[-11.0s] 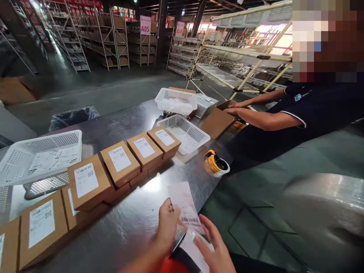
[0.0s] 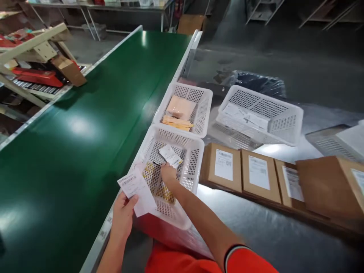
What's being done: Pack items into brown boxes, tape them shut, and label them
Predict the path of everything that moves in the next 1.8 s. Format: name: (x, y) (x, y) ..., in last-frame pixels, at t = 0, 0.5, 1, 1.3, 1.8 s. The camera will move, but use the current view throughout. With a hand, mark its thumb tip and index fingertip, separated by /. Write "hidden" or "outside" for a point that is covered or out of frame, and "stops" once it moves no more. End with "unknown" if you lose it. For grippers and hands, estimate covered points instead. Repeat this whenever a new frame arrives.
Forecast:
white printed paper slip: (137, 191) (164, 218) (211, 254) (220, 270) (219, 269)
black and white pen: (158, 165) (217, 226) outside outside outside
left hand: (138, 193)/(134, 184) (165, 219)/(168, 211) (212, 246)/(229, 240) (218, 258)/(238, 253) (218, 259)/(239, 255)
right hand: (164, 169)/(162, 168) (209, 221)/(202, 221) outside outside outside

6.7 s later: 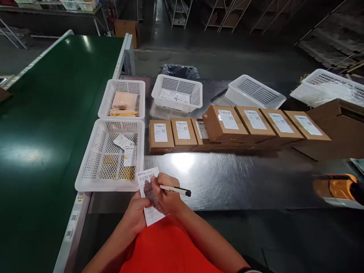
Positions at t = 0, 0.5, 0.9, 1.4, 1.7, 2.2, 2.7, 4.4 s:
white printed paper slip: (151, 196) (152, 196) (153, 196) (153, 196) (154, 195) (124, 169) hidden (141, 170)
small bunch of barcode slips: (122, 142) (122, 142) (122, 142) (122, 142) (122, 142) (122, 142) (124, 140) (135, 151)
black and white pen: (173, 190) (172, 186) (171, 182) (169, 182) (170, 182) (173, 174) (133, 169) hidden
right hand: (153, 178)/(162, 191) (154, 178)/(165, 190) (154, 178)/(163, 189) (155, 178)/(163, 188) (154, 179)/(163, 188) (170, 168)/(165, 166) (137, 173)/(128, 165) (150, 166)/(146, 160)

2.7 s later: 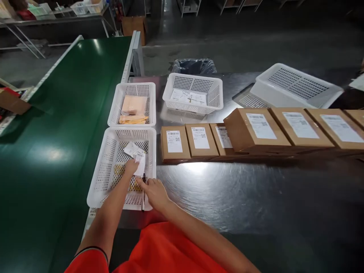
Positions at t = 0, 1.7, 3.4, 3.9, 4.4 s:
white printed paper slip: hidden (153, 193) (190, 204) (176, 215) (182, 235)
small bunch of barcode slips: (134, 152) (146, 171) hidden (172, 214) (180, 235)
black and white pen: (144, 190) hidden (147, 218) stops
left hand: (141, 159)/(139, 162) (144, 170)/(143, 161) unknown
right hand: (149, 191)/(138, 181) (164, 192)/(158, 184) (199, 193)/(190, 182) (181, 202)/(188, 180) (181, 203)/(174, 198)

